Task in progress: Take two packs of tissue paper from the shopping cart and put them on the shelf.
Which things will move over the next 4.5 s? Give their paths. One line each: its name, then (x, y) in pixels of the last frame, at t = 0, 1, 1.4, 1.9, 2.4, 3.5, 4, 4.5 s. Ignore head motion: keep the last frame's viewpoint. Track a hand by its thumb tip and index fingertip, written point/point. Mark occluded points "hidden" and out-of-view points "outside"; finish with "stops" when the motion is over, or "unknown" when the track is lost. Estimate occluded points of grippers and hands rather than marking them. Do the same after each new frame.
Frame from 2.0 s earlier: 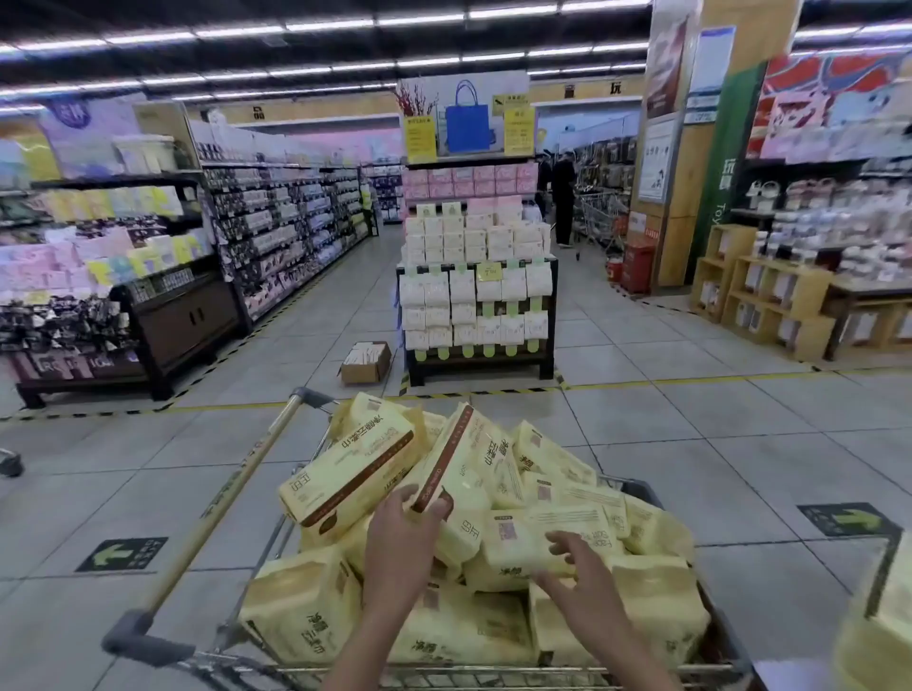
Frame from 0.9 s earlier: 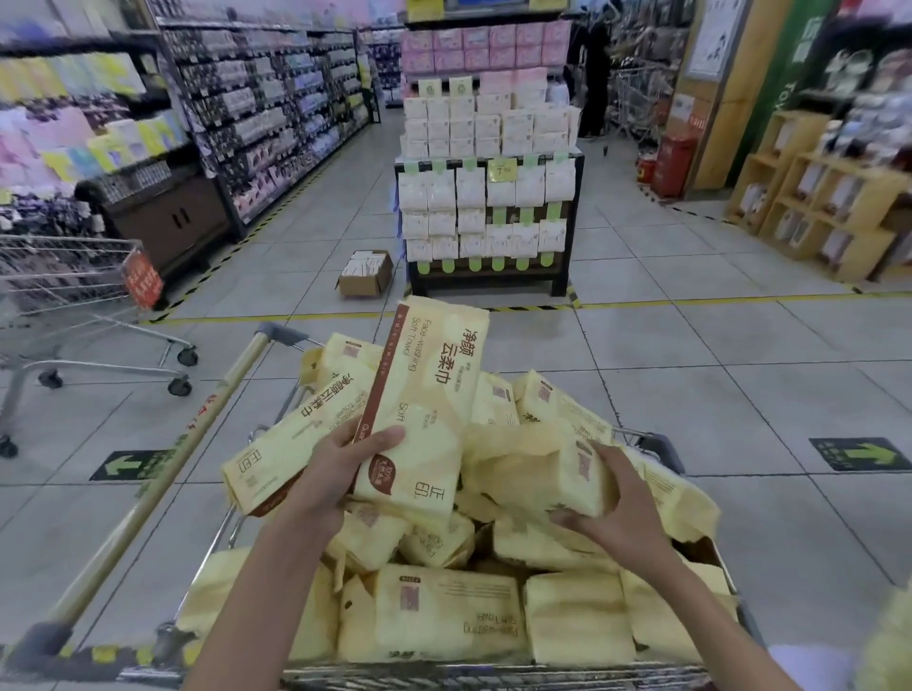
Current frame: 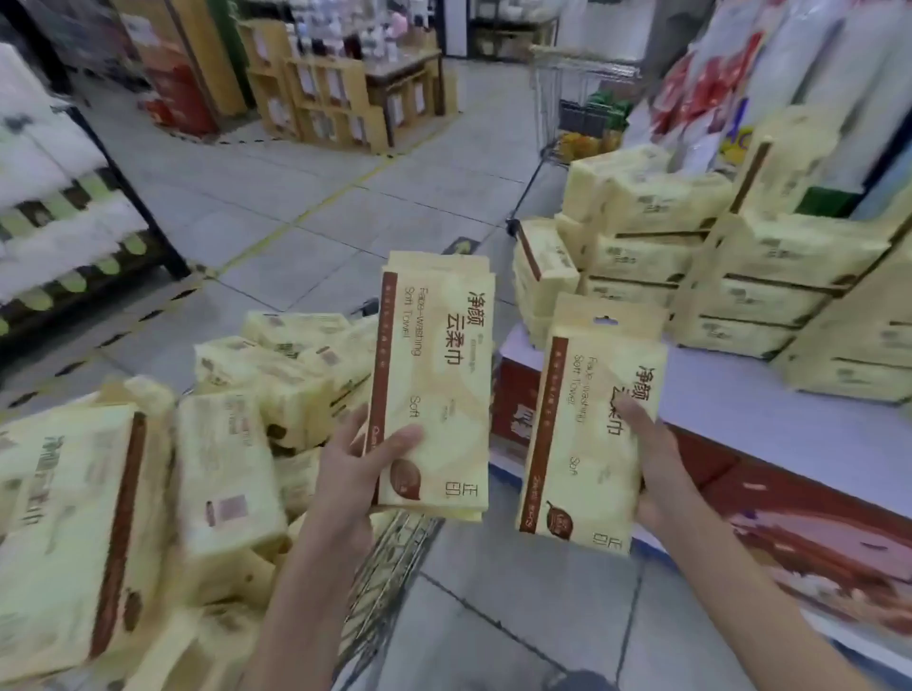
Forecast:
yellow tissue pack: (435, 385) outside outside outside outside outside outside outside
yellow tissue pack: (591, 430) outside outside outside outside outside outside outside
left hand: (433, 443)/(402, 400) outside outside outside outside outside outside outside
right hand: (603, 396)/(596, 392) outside outside outside outside outside outside outside

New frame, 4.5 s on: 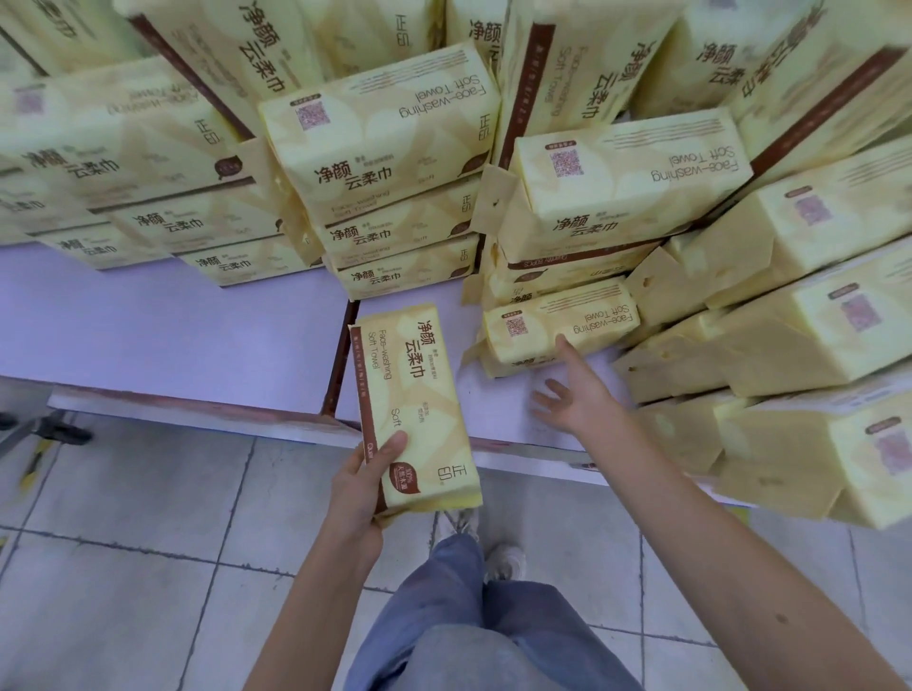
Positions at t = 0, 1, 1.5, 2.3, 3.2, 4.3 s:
yellow tissue pack: (413, 413) (545, 383) (583, 321) (585, 296) (580, 330) hidden
left hand: (407, 439)/(403, 428) (431, 296)/(448, 324) (531, 340)/(487, 296) (524, 350)/(483, 300) outside outside
right hand: (550, 332)/(546, 363) (595, 352)/(596, 320) (639, 269)/(645, 286) (611, 302)/(656, 298) (487, 606)/(479, 579) (51, 557)/(64, 551)

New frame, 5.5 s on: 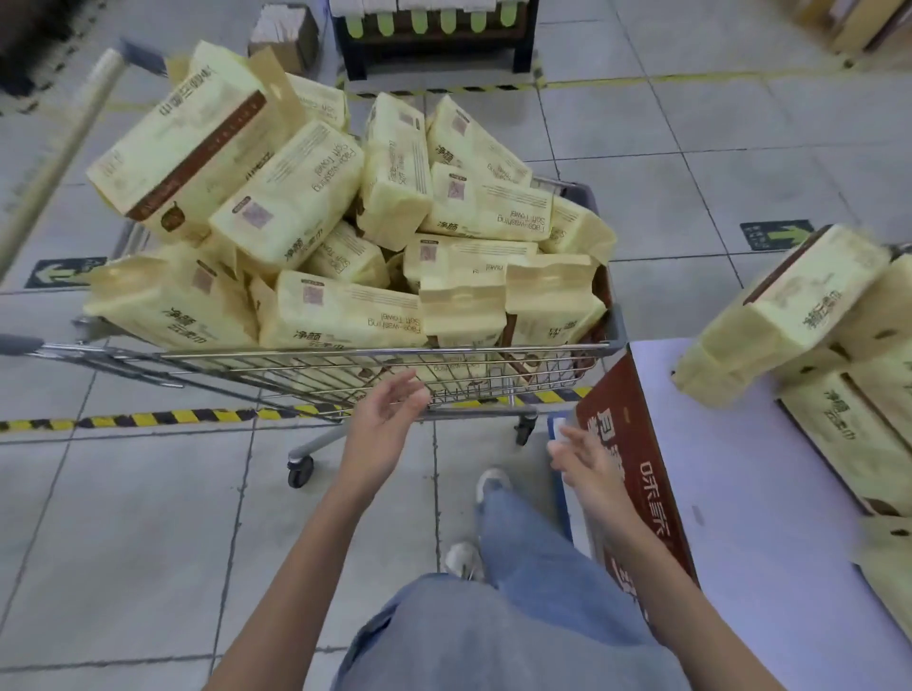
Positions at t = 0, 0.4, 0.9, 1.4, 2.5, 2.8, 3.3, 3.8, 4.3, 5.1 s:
yellow tissue pack: (463, 316) (462, 310) (457, 286) (446, 217) (486, 372) (545, 517) outside outside hidden hidden
yellow tissue pack: (550, 302) (547, 301) (548, 274) (586, 252) (583, 568) outside outside outside hidden hidden
left hand: (426, 390)/(421, 370) (474, 345)/(434, 265) (465, 303)/(432, 250) (457, 183)/(417, 181) (485, 337)/(499, 307) (568, 514)/(588, 450) outside outside unknown
right hand: (548, 442)/(553, 424) (529, 332)/(565, 279) (537, 283)/(559, 255) (565, 250)/(598, 233) (565, 532)/(650, 574) outside outside outside unknown

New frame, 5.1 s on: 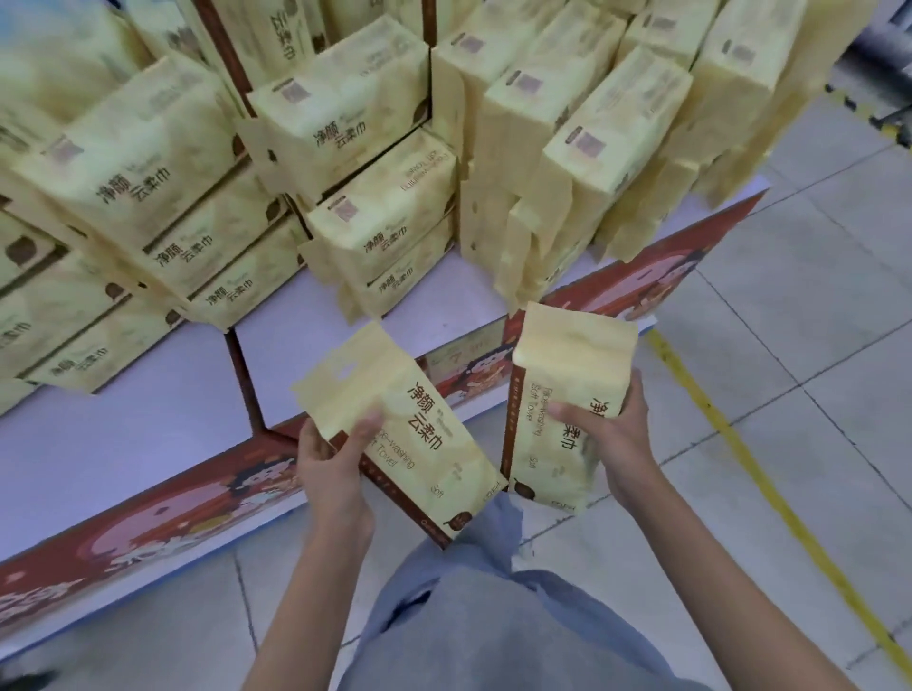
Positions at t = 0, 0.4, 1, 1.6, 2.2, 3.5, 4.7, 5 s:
yellow tissue pack: (405, 435) (369, 355) (365, 311) (370, 328) (365, 322) (426, 301) (439, 280) (439, 280)
yellow tissue pack: (567, 406) (418, 239) (362, 107) (384, 138) (386, 148) stops
left hand: (380, 414)/(347, 397) (337, 330)/(301, 333) (320, 284)/(292, 306) (321, 317)/(296, 327) (319, 304)/(287, 340) (387, 331)/(378, 331) (430, 403)/(412, 408) (498, 526)/(478, 532)
right hand: (544, 411)/(593, 365) (399, 239)/(429, 161) (345, 164)/(270, 69) (368, 212)/(291, 128) (374, 205)/(362, 139) (449, 267)/(456, 276) (475, 353)/(468, 352) (501, 434)/(483, 430)

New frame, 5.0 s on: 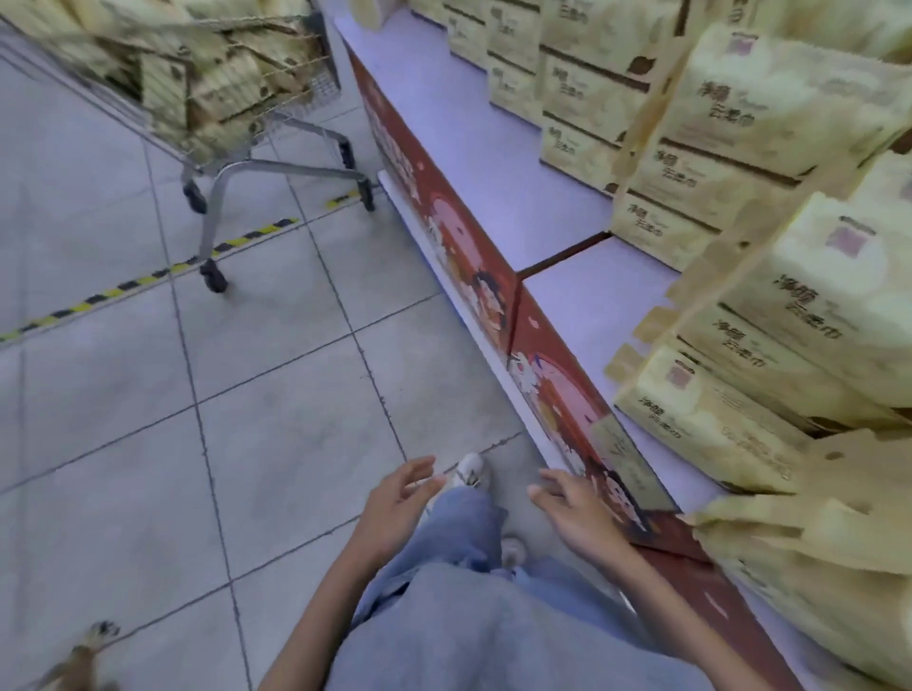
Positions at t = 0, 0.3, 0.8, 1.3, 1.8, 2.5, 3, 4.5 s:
left hand: (441, 474)/(437, 458) (348, 491)/(351, 479) (251, 346)/(256, 343) (221, 207)/(231, 212) (188, 158)/(195, 164) (118, 29)/(126, 34) outside outside
right hand: (527, 485)/(532, 469) (433, 444)/(441, 427) (335, 338)/(343, 330) (302, 200)/(311, 202) (231, 122)/(242, 129) (177, 30)/(183, 36) outside outside

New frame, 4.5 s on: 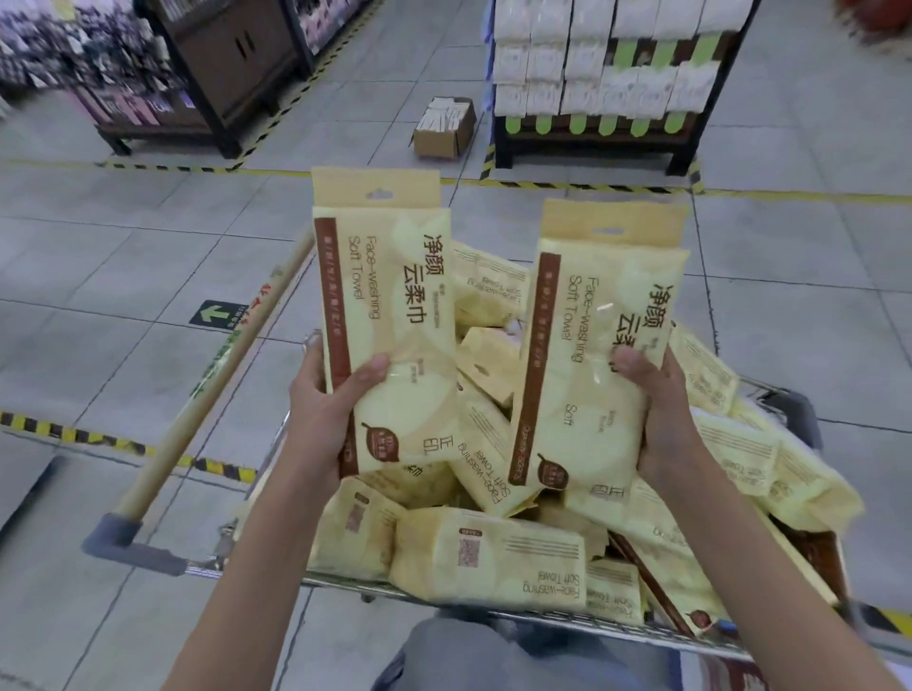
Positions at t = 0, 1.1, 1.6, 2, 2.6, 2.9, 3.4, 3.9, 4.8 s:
yellow tissue pack: (388, 325) (543, 565) outside hidden hidden hidden hidden hidden hidden
yellow tissue pack: (596, 356) outside outside hidden hidden hidden hidden hidden hidden
left hand: (389, 365)/(369, 332) (498, 642)/(524, 546) outside unknown
right hand: (600, 362)/(600, 323) outside outside unknown

